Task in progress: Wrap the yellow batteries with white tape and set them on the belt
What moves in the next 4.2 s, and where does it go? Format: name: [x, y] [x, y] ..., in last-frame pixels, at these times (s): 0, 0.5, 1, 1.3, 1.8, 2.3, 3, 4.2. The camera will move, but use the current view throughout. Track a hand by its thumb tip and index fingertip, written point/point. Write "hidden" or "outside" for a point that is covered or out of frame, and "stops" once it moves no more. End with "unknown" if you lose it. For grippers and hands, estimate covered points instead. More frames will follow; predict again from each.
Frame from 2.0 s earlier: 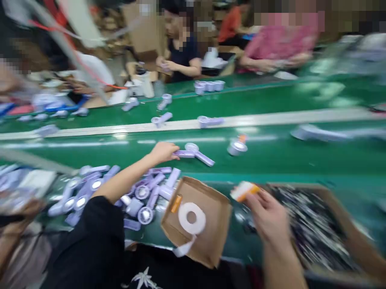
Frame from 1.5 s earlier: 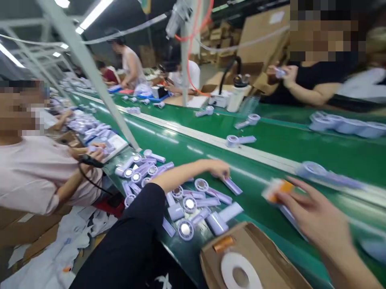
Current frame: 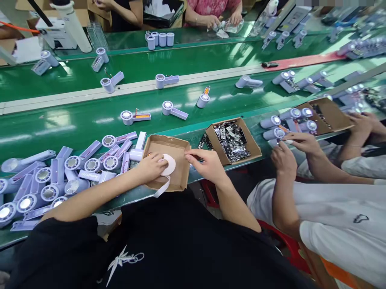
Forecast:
white tape roll: [167, 165] [118, 165] [132, 176] [141, 183] [152, 192] [146, 175] [162, 166] [164, 165]
yellow battery: [148, 163] [148, 163] [151, 165] [160, 161] [162, 178] [161, 168] [223, 143] [146, 115]
purple fan housing: [174, 110] [174, 110] [174, 110] [174, 110] [174, 110] [174, 110] [174, 110] [126, 122]
left hand: [161, 173]/[167, 171] [117, 178]/[127, 171] [122, 188]/[135, 181] [127, 194]/[142, 190] [135, 201]/[152, 200] [126, 186]/[144, 184] [171, 159]/[172, 155] [125, 121]/[126, 121]
right hand: [184, 158]/[182, 158] [150, 190]/[151, 193] [153, 163]/[154, 163] [169, 159]/[165, 161] [177, 181]/[176, 178] [162, 179]/[158, 169] [225, 144]/[228, 130] [143, 119]/[142, 108]

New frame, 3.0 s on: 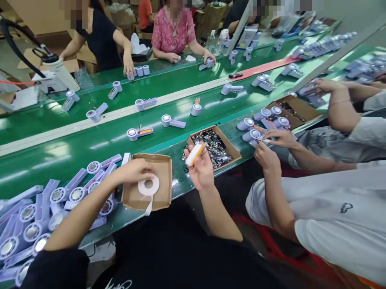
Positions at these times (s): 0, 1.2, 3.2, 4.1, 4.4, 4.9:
yellow battery: [195, 154] [126, 139] hidden [139, 141] [141, 137] [146, 131]
purple fan housing: [172, 122] [117, 145] [129, 139] [135, 140] [136, 140] [140, 136]
left hand: [154, 176]/[157, 172] [112, 145]/[114, 145] [126, 134]/[127, 134] [135, 134]/[136, 134] unknown
right hand: [195, 155]/[199, 142] [123, 143]/[122, 133] [130, 140]/[131, 141] [140, 142]/[138, 140] [139, 145]/[138, 142] [171, 175]/[171, 165]

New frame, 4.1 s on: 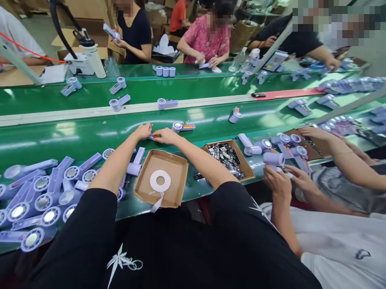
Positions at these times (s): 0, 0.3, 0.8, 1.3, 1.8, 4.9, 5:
white tape roll: [160, 181] [160, 181] [160, 181] [138, 174] [106, 176] [116, 184] [116, 184]
shallow cardboard tray: [162, 178] [162, 178] [162, 178] [202, 172] [208, 182] outside [100, 287]
yellow battery: [154, 136] [158, 134] [165, 128] stops
purple fan housing: [150, 135] [152, 135] [159, 132] stops
right hand: [156, 138]/[153, 135] [154, 140]/[153, 137] [184, 177]/[185, 167] [215, 191]/[216, 173] [225, 198]/[225, 187] [122, 219]/[120, 210] [107, 255]/[109, 247]

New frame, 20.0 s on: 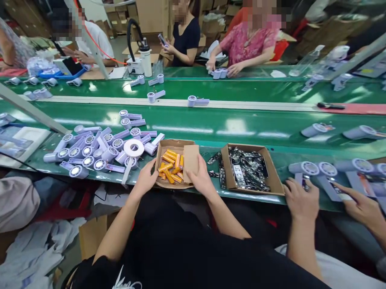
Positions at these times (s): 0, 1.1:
bunch of yellow batteries: [171, 166] [179, 162]
left hand: [159, 172]/[158, 157] [201, 170]/[202, 171]

